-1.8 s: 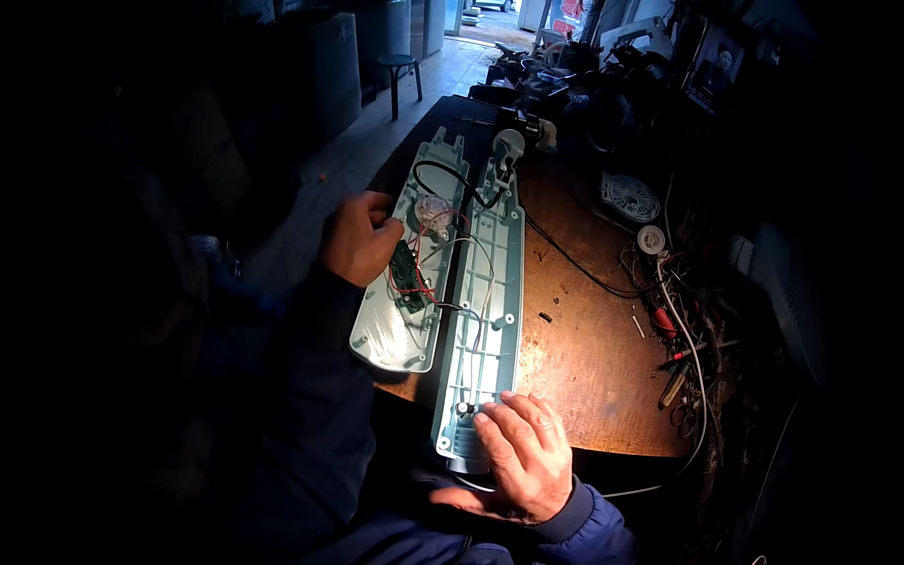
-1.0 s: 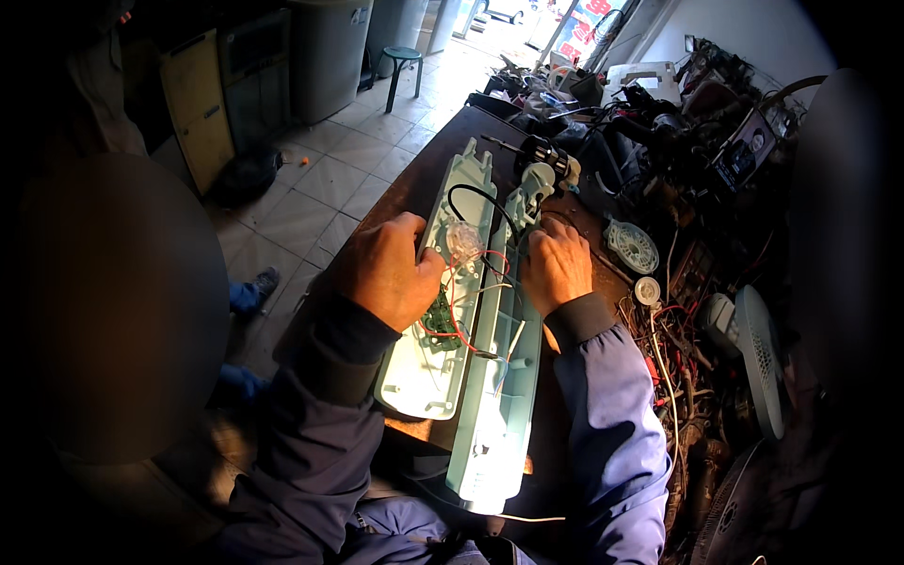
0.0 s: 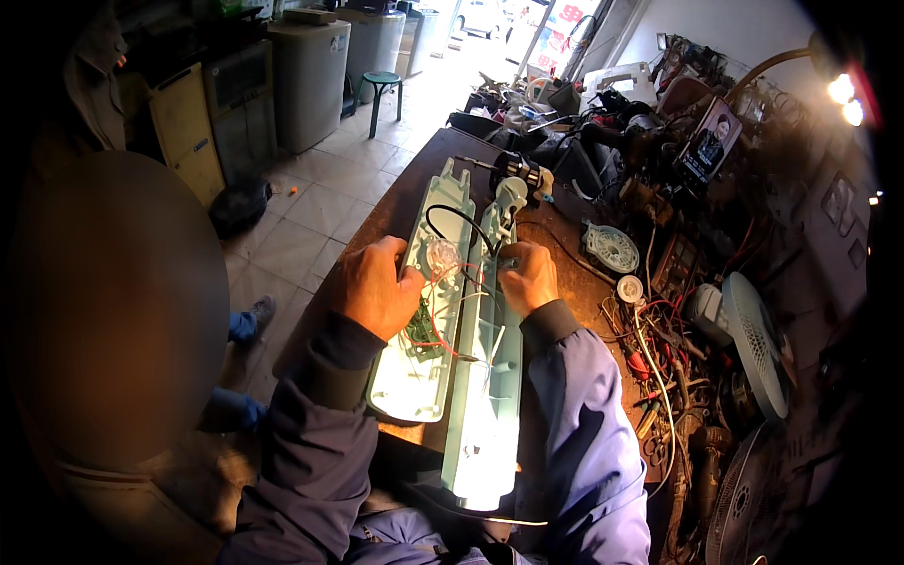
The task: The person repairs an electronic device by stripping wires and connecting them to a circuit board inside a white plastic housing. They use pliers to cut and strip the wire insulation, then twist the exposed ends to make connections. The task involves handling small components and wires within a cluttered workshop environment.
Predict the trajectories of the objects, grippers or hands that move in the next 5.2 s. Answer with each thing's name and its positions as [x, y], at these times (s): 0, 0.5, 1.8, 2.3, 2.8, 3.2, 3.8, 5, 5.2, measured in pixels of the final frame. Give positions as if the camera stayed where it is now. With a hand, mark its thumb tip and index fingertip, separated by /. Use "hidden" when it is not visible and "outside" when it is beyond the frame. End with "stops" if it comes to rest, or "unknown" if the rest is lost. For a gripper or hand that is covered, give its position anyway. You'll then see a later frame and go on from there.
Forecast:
white plastic housing half with circuit board: [427, 298] [425, 302] [438, 298] [436, 301] [433, 302] [434, 304] [509, 323] stops
long white housing half with pivot joint: [490, 360] [489, 363] [496, 359] [496, 363] [491, 363] [497, 363] [567, 360] stops
thin white wire: [482, 297] [482, 297] [482, 297] [482, 297] [482, 297] [482, 297] [537, 306] [556, 319] [555, 320]
thin blue wire with black sleeve: [487, 381] [487, 381] [487, 381] [487, 381] [487, 381] [523, 370] [605, 336] [609, 362] [609, 363]
left hand: [408, 266]/[404, 251] [407, 270]/[400, 252] [416, 269]/[409, 260] [415, 268]/[409, 259] [411, 270]/[407, 256] [412, 273]/[412, 258] [539, 274]/[538, 255] [577, 331]/[588, 317] [578, 332]/[585, 319]
right hand: [506, 271]/[502, 254] [505, 269]/[505, 267] [509, 254]/[517, 254] [502, 251]/[507, 248] [539, 249]/[543, 255] [525, 364]/[530, 352] [595, 303]/[593, 303] [581, 338]/[583, 327] [582, 340]/[582, 328]

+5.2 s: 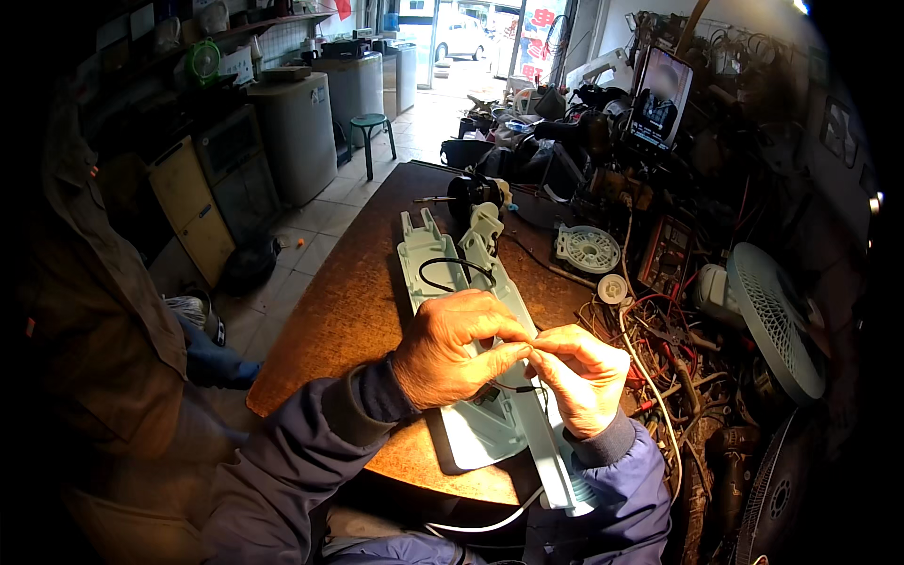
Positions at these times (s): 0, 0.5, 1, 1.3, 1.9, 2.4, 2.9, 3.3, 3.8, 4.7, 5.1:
left hand: [521, 350]/[525, 336] [520, 356]/[523, 346] [517, 344]/[517, 331] [517, 348]/[519, 336] [505, 317]/[512, 291] [493, 342]/[506, 318] [501, 327]/[512, 320] [507, 341]/[513, 333] [512, 345]/[514, 335] [502, 352]/[511, 344] [503, 348]/[507, 339]
right hand: [532, 358]/[530, 345] [533, 362]/[533, 356] [529, 353]/[529, 345] [530, 354]/[532, 343] [540, 348]/[546, 339] [554, 329]/[558, 329] [536, 337]/[541, 320] [517, 353]/[525, 316] [525, 348]/[526, 335] [521, 352]/[516, 354] [519, 354]/[519, 336]

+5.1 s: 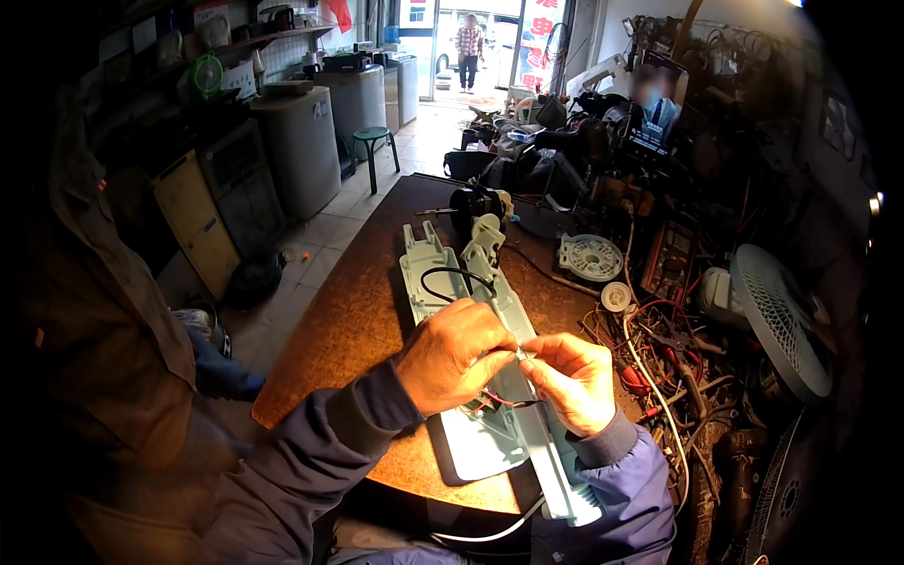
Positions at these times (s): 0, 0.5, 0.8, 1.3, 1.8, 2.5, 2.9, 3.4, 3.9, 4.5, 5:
right hand: [522, 364]/[522, 345] [528, 362]/[529, 349] [526, 362]/[530, 353] [523, 367]/[523, 368] [519, 368]/[525, 344] [525, 364]/[530, 358] [529, 366]/[522, 375] [536, 367]/[530, 345] [524, 368]/[521, 374] [540, 368]/[530, 346] [525, 367]/[525, 363]

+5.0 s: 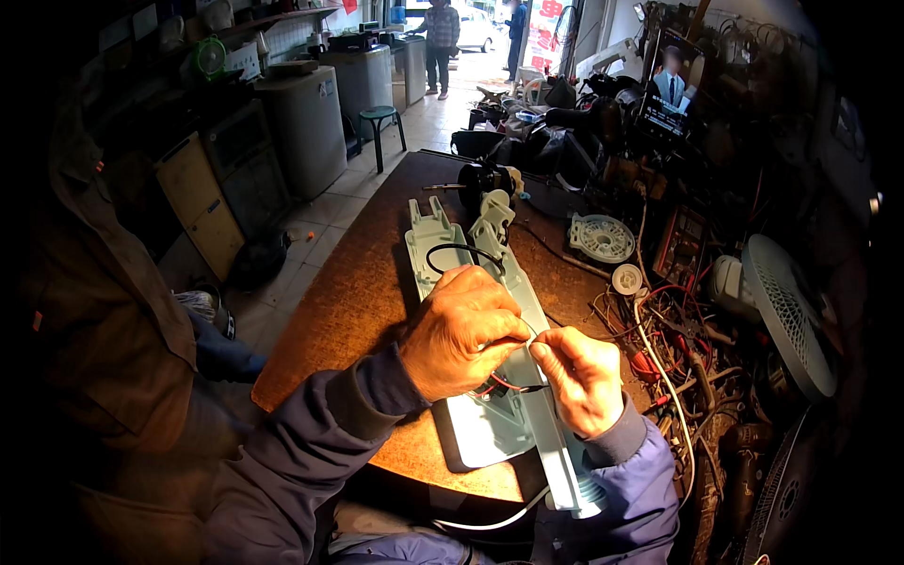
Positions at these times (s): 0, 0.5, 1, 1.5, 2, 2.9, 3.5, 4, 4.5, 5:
left hand: [518, 342]/[526, 333] [519, 338]/[526, 327] [516, 343]/[524, 333] [509, 327]/[513, 317] [511, 323]/[515, 312] [522, 331]/[529, 322] [527, 332]/[529, 321] [529, 333]/[529, 322] [513, 324]/[517, 314] [517, 327]/[519, 320]
right hand: [534, 350]/[533, 345] [543, 347]/[546, 325] [537, 348]/[529, 356] [554, 325]/[548, 324] [558, 328]/[550, 311] [547, 336]/[542, 322] [550, 335]/[546, 326] [545, 338]/[542, 321] [562, 325]/[552, 313] [557, 327]/[547, 315]

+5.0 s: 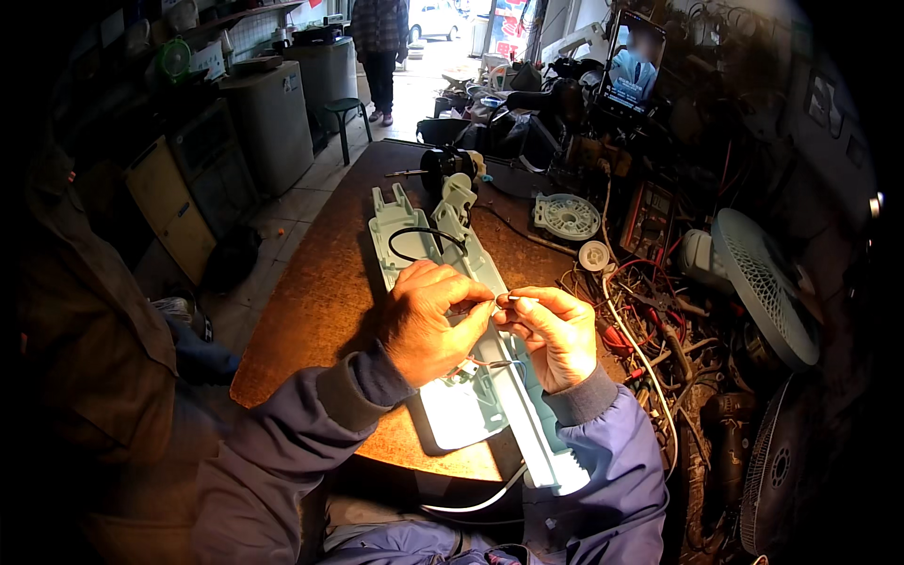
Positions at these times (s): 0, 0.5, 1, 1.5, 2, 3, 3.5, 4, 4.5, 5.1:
left hand: [483, 306]/[483, 299] [483, 308]/[484, 300] [484, 308]/[485, 299] [484, 311]/[486, 303] [488, 309]/[486, 302] [484, 308]/[487, 300] [485, 308]/[489, 300] [487, 308]/[488, 300] [503, 306]/[494, 303] [499, 306]/[498, 301]

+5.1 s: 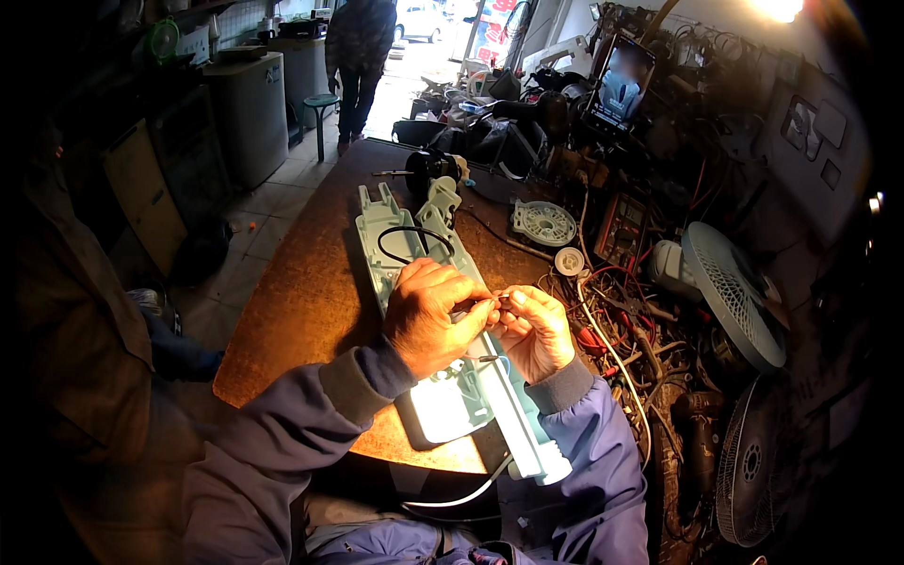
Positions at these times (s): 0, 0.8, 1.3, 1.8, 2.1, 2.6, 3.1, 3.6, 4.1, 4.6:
thin white wire: [492, 298] [491, 298] [491, 298] [485, 299] [474, 301] stops
right hand: [519, 295]/[505, 293] [517, 297]/[502, 294] [515, 298]/[503, 294] [506, 303]/[496, 298] [506, 303]/[496, 299] [506, 302]/[496, 302] [503, 307]/[494, 303] [501, 311]/[494, 305] stops

